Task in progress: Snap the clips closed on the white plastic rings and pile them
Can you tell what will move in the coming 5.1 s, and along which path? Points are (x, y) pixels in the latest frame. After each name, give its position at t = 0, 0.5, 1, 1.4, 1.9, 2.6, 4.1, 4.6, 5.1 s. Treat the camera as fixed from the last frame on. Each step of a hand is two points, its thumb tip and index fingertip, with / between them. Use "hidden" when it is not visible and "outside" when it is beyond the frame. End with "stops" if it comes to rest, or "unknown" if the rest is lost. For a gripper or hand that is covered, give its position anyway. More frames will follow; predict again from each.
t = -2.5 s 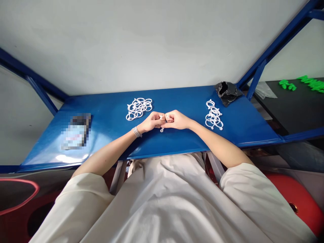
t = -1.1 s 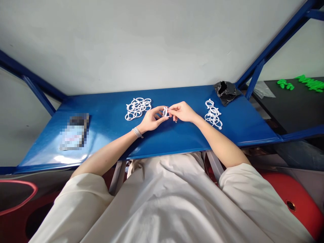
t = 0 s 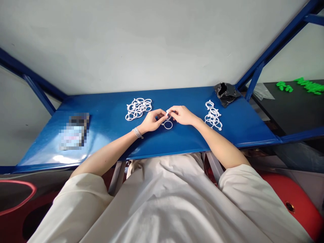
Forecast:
white plastic clip ring: (169, 113) (170, 115) (169, 115) (167, 118) (165, 112) (144, 103) hidden hidden hidden
white plastic clip ring: (168, 125) (168, 125) (168, 125) (168, 125) (168, 125) (167, 120) (166, 113) (168, 114) (168, 116)
left hand: (170, 116)/(167, 118) (169, 115)/(163, 115) (169, 116)/(165, 116) (170, 120)/(165, 119) (162, 110)/(159, 111) (147, 104)/(144, 100) (166, 108)/(164, 117) (166, 109)/(164, 119) (169, 114)/(163, 121)
right hand: (170, 113)/(167, 115) (163, 119)/(163, 115) (166, 116)/(170, 120) (165, 120)/(170, 121) (164, 120)/(164, 108) (166, 116)/(168, 117) (162, 117)/(167, 114) (165, 118)/(166, 112) (165, 117)/(169, 122)

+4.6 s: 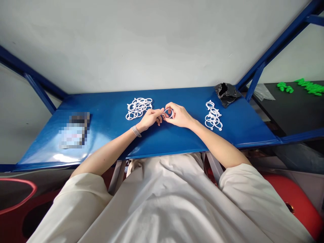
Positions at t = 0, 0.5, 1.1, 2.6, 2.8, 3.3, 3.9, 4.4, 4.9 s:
white plastic clip ring: (169, 113) (168, 115) hidden hidden (151, 112) stops
white plastic clip ring: hidden hidden hidden hidden hidden (174, 106) (162, 112) (162, 115) (166, 118)
white plastic clip ring: hidden hidden hidden hidden hidden (175, 110) (160, 118) (161, 119) (165, 123)
left hand: (167, 109)/(164, 119) (169, 114)/(163, 121) (169, 116)/(162, 122) (138, 98)/(137, 102) (140, 99)/(139, 101) (166, 114)/(165, 110) (164, 110)/(160, 111) (168, 115)/(163, 115) (169, 120)/(164, 120)
right hand: (165, 118)/(166, 111) (165, 116)/(169, 122) (165, 118)/(167, 123) unknown

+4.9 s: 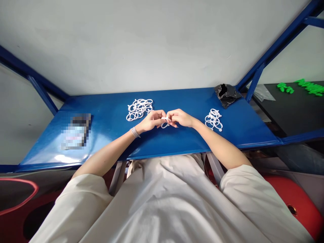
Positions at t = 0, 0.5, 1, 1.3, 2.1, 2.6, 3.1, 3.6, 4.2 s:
white plastic clip ring: (166, 119) (167, 120) (168, 111) (167, 113) (168, 108) (167, 113) (168, 114) (168, 114) (173, 108)
white plastic clip ring: (165, 124) (166, 125) (167, 114) (170, 117) (166, 112) (162, 114) (162, 112) (162, 113) (164, 115)
left hand: (169, 121)/(164, 121) (170, 126)/(165, 126) (168, 119)/(167, 111) (171, 125)/(171, 115) (170, 119)/(168, 116) (170, 116)/(167, 111) (168, 114)/(167, 110) (168, 114)/(167, 110) (170, 120)/(168, 113)
right hand: (169, 121)/(169, 122) (164, 111)/(173, 124) (169, 103)/(172, 113) (168, 104)/(171, 114) (167, 108)/(168, 107) (168, 113)/(165, 111) (169, 113)/(165, 110) (170, 114)/(166, 112) (174, 108)/(173, 107)

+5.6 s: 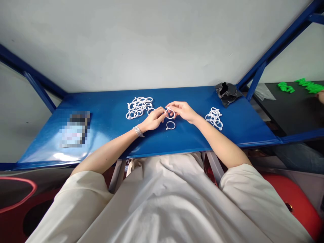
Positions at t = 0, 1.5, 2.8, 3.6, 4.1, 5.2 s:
white plastic clip ring: (171, 114) (163, 111) (162, 111) (165, 113) (165, 112) (166, 115)
left hand: (169, 113)/(166, 119) (170, 116)/(166, 108) (167, 115)/(164, 107) (169, 118)/(163, 109) (169, 118)/(165, 105) (169, 120)/(166, 109)
right hand: (167, 107)/(166, 108) (167, 110)/(167, 110) (168, 109)/(168, 112) (170, 106)/(165, 107) (167, 111)/(162, 103) (170, 106)/(166, 102)

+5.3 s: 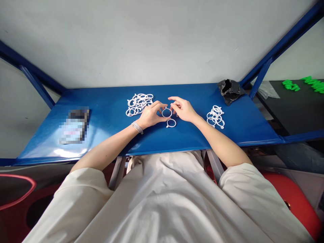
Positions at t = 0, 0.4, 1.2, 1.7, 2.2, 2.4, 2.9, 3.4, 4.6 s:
white plastic clip ring: (167, 113) (159, 103) hidden hidden hidden hidden hidden hidden hidden
white plastic clip ring: (172, 123) (172, 123) (170, 119) (167, 112) (168, 112) (168, 112) (165, 114) stops
left hand: (170, 118)/(167, 107) (162, 108)/(160, 97) (165, 110)/(165, 105) (165, 110)/(166, 110) (163, 112)/(169, 110) (163, 112)/(169, 111) (161, 113)/(166, 112) (162, 117)/(165, 114) (163, 112)/(162, 111)
right hand: (170, 103)/(166, 100) (170, 106)/(167, 102) (171, 115)/(170, 116) (169, 111)/(169, 110) (171, 112)/(170, 112) (171, 112)/(170, 112) (166, 114)/(168, 115) (166, 117)/(166, 117) (163, 113)/(168, 116)

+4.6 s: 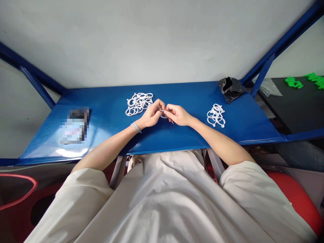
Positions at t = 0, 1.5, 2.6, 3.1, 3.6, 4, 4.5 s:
white plastic clip ring: (164, 113) (165, 115) (166, 112) (167, 112) (168, 109) stops
left hand: (163, 111)/(162, 110) (169, 113)/(165, 109) (168, 111)/(164, 108) (167, 109)/(166, 107) stops

